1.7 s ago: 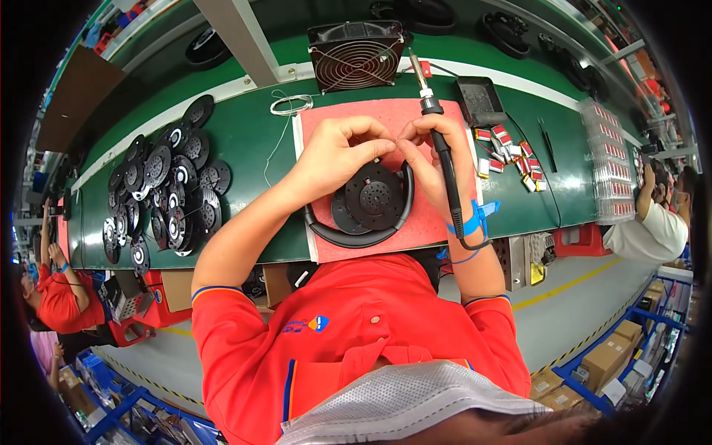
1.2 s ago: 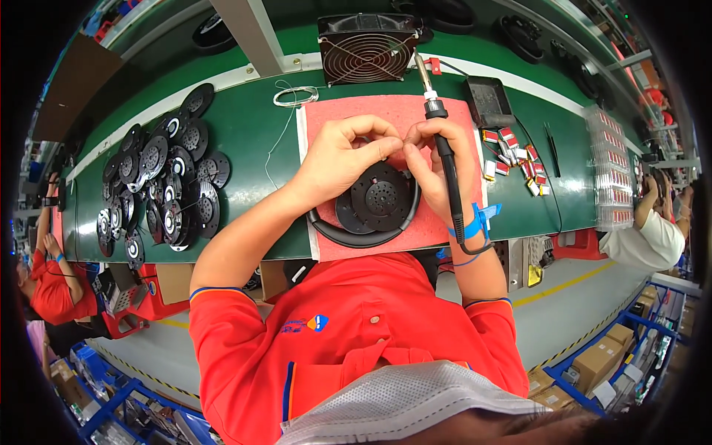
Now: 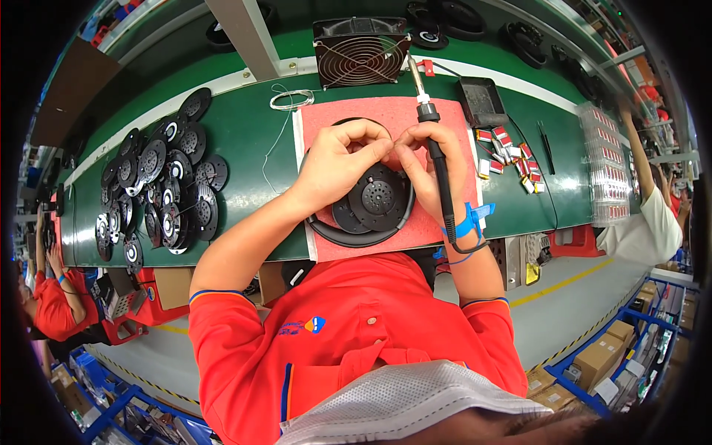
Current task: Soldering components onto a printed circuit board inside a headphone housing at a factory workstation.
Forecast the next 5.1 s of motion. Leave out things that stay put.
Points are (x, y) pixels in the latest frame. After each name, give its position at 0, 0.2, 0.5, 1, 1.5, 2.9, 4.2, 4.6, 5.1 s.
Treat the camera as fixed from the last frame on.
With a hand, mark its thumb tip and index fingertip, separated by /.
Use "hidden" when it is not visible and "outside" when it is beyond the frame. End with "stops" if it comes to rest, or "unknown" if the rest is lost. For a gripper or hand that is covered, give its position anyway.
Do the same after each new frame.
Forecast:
soldering iron: (432, 133) (426, 133) (426, 134) (455, 129) (441, 172) (428, 169) (428, 169) (429, 169) (434, 169)
left hand: (389, 146)/(393, 147) (387, 149)/(386, 146) (361, 133)/(358, 128) (362, 143)/(359, 141) stops
right hand: (399, 150)/(411, 130) (399, 149)/(408, 132) (398, 147)/(406, 131) (450, 153)/(442, 123) (454, 166)/(433, 171) (428, 155)/(417, 166) (429, 156)/(418, 167) (430, 157)/(419, 168) (441, 157)/(426, 167)

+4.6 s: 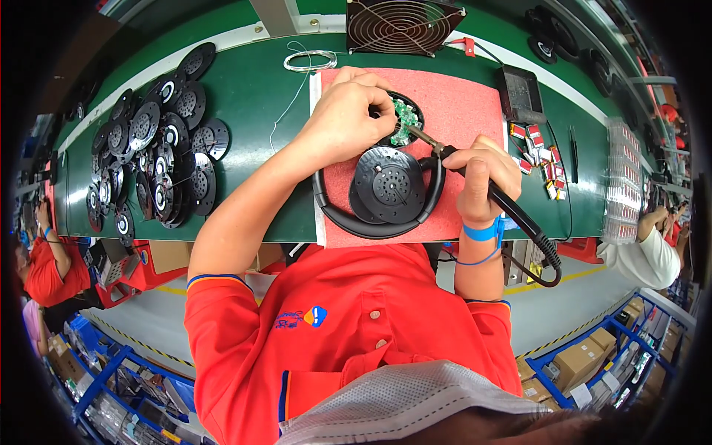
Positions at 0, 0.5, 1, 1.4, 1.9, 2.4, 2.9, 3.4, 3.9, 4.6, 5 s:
soldering iron: (466, 166) (472, 166) (478, 167) (481, 169) (476, 167) (466, 166) (461, 165) (466, 166) (468, 166) (465, 166) (460, 165)
right hand: (473, 155)/(453, 161) (485, 158)/(461, 161) (493, 158)/(467, 160) (494, 160)/(468, 160) (486, 159)/(464, 161) (468, 152)/(452, 156) (462, 151)/(449, 155) (468, 154)/(451, 156) (471, 156)/(453, 158) (465, 153)/(451, 157) (457, 152)/(446, 156)

